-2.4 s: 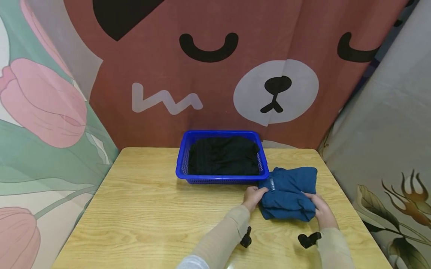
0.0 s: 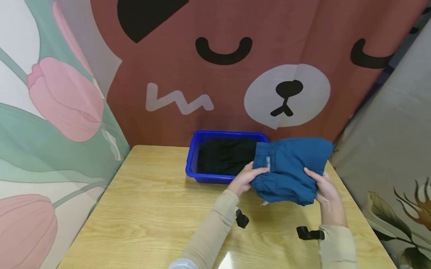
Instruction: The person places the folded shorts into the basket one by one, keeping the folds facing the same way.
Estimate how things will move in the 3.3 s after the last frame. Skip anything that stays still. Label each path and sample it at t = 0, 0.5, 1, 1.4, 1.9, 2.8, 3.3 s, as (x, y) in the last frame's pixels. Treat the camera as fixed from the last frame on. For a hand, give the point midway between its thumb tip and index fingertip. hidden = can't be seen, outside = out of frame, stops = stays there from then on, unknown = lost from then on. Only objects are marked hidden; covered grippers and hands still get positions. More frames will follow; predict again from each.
folded teal blue shorts: (290, 170) (273, 163) (253, 151) (242, 148) (237, 145) (235, 154) (235, 156)
left hand: (271, 165) (254, 157) (235, 147) (225, 143) (219, 141) (218, 147) (219, 151)

